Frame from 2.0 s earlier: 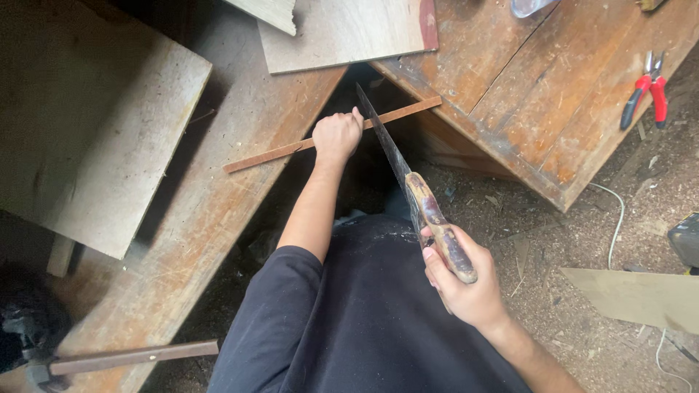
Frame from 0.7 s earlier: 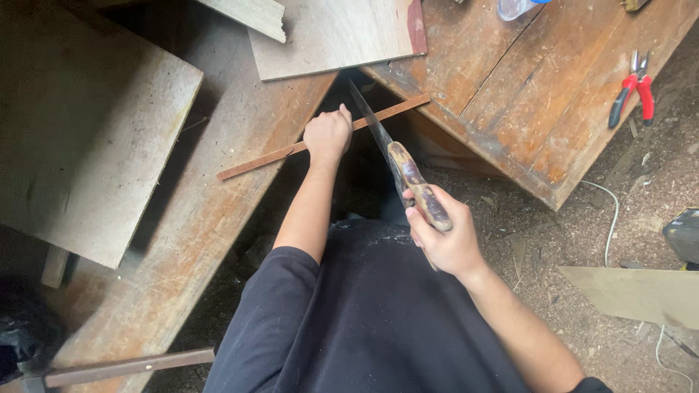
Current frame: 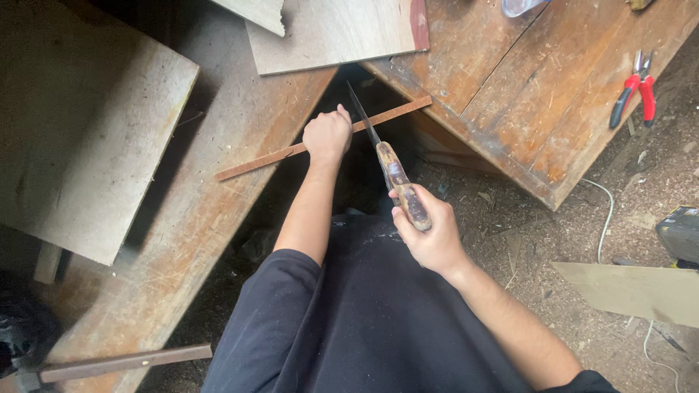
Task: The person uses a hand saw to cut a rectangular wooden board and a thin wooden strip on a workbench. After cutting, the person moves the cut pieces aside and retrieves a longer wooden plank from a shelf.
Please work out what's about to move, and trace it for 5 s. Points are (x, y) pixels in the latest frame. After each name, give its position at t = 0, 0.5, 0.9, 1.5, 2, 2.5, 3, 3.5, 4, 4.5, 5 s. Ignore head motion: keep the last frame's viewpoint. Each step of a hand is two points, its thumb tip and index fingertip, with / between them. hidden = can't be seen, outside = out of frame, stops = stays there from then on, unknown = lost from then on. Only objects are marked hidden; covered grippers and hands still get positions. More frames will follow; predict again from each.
hand saw with wooden handle: (388, 156) (411, 181) (407, 174) (403, 174) (393, 158) (395, 152) (416, 147) (448, 142) (426, 136) (416, 151) (417, 156)
thin wooden strip: (324, 139) (322, 140) (322, 139) (321, 138) (323, 142) (321, 139) (329, 136) (332, 132) (330, 123) (325, 134) (323, 135)
right hand: (396, 211)/(393, 197) (427, 244)/(424, 227) (421, 233)/(417, 219) (417, 235)/(412, 220) (404, 207)/(400, 195) (407, 205)/(403, 193) (430, 199)/(425, 187) (470, 197)/(462, 184) (446, 196)/(441, 182) (440, 205)/(438, 187) (443, 214)/(440, 192)

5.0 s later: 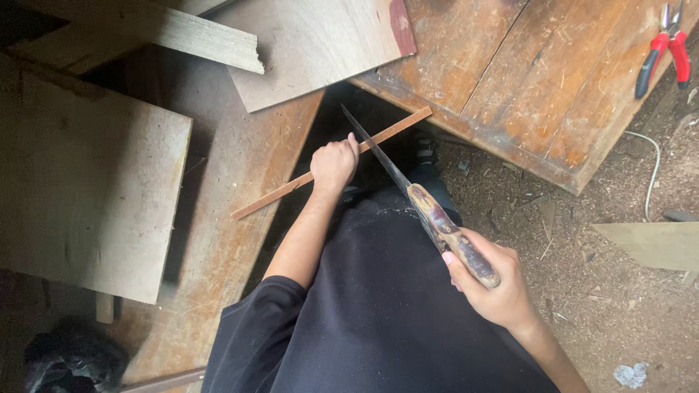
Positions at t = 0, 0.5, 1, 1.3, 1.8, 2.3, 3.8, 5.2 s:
hand saw with wooden handle: (418, 196) (417, 197) (412, 195) (408, 197) (382, 169) (401, 193) (397, 188) (390, 176)
right hand: (448, 256)/(445, 232) (448, 258)/(446, 232) (441, 255)/(438, 233) (435, 260)/(437, 236) (396, 216)/(398, 200) (423, 254)/(423, 230) (414, 241)/(415, 221) (406, 226)/(403, 213)

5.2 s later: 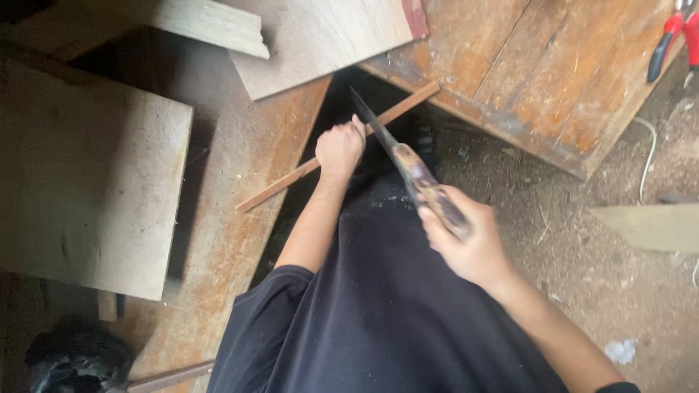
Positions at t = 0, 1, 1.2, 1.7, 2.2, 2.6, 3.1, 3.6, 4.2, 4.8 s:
hand saw with wooden handle: (406, 162) (419, 176) (458, 214) (421, 173) (420, 167) (456, 208) (406, 157) (457, 208) (416, 168) (419, 167)
right hand: (423, 214)/(419, 201) (436, 243)/(434, 224) (507, 317)/(489, 278) (440, 231)/(432, 206) (442, 223)/(434, 203) (493, 290)/(488, 255) (421, 209)/(419, 191) (489, 294)/(485, 259) (438, 235)/(436, 213) (438, 224)/(433, 198)

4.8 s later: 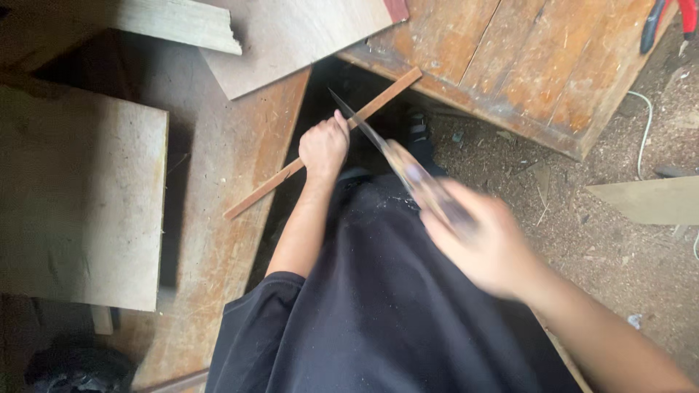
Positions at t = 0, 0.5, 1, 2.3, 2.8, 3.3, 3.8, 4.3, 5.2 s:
hand saw with wooden handle: (401, 163) (375, 134) (399, 154) (362, 134) (408, 193) (352, 126) (413, 190) (345, 127) (419, 206)
left hand: (340, 111)/(335, 133) (343, 112)/(338, 133) (343, 114)/(336, 135) (324, 100)/(323, 123) stops
right hand: (423, 221)/(417, 194) (385, 171)/(379, 157) (421, 196)/(415, 182) (372, 171)/(366, 161) (438, 280)/(429, 248) (358, 164)/(356, 149) (451, 274)/(442, 242) (355, 161)/(352, 147) (454, 290)/(444, 254)

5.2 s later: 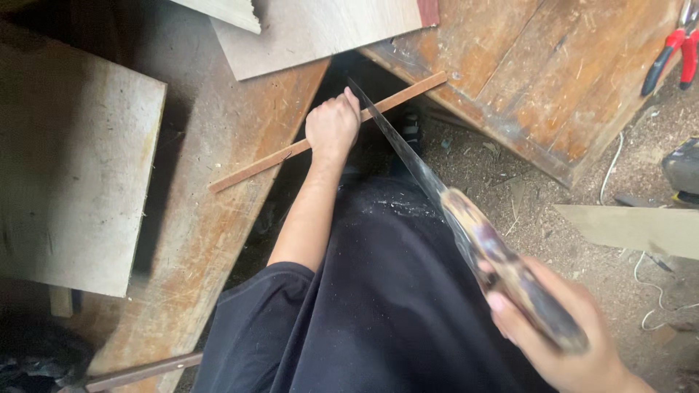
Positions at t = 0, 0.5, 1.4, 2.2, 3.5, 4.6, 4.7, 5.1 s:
hand saw with wooden handle: (459, 210) (421, 172) (414, 170) (395, 141) (462, 208) (421, 158) (387, 125) (388, 130)
right hand: (489, 297)/(481, 260) (444, 241)/(437, 217) (433, 234)/(426, 207) (411, 198)/(405, 181) (507, 304)/(496, 264) (445, 219)/(437, 199) (397, 170)/(391, 154) (400, 177)/(395, 164)

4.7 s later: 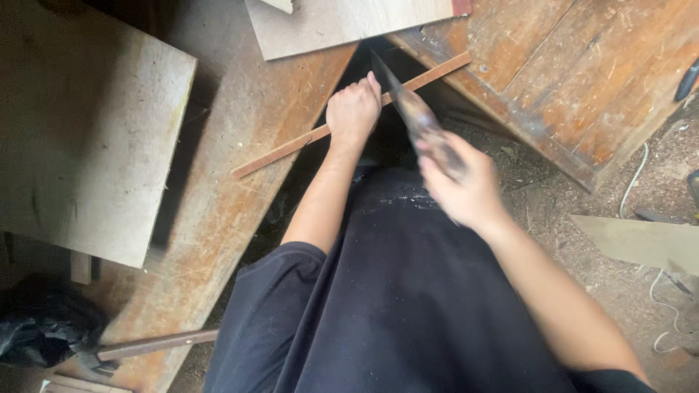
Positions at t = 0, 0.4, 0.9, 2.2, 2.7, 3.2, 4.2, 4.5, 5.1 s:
hand saw with wooden handle: (415, 115) (415, 120) (414, 121) (459, 199) (404, 115) (472, 197) (457, 185) (398, 120) (469, 197)
left hand: (373, 76)/(365, 98) (377, 80)/(370, 103) (368, 76)/(362, 99) (368, 77)/(363, 100) (363, 74)/(359, 97) (365, 75)/(358, 99) (362, 74)/(356, 97) stops
right hand: (421, 161)/(416, 145) (423, 169)/(420, 155) (413, 169)/(411, 153) (490, 289)/(483, 256) (416, 169)/(413, 157) (506, 287)/(497, 256) (486, 266)/(478, 236) (401, 160)/(401, 143) (508, 287)/(503, 257)

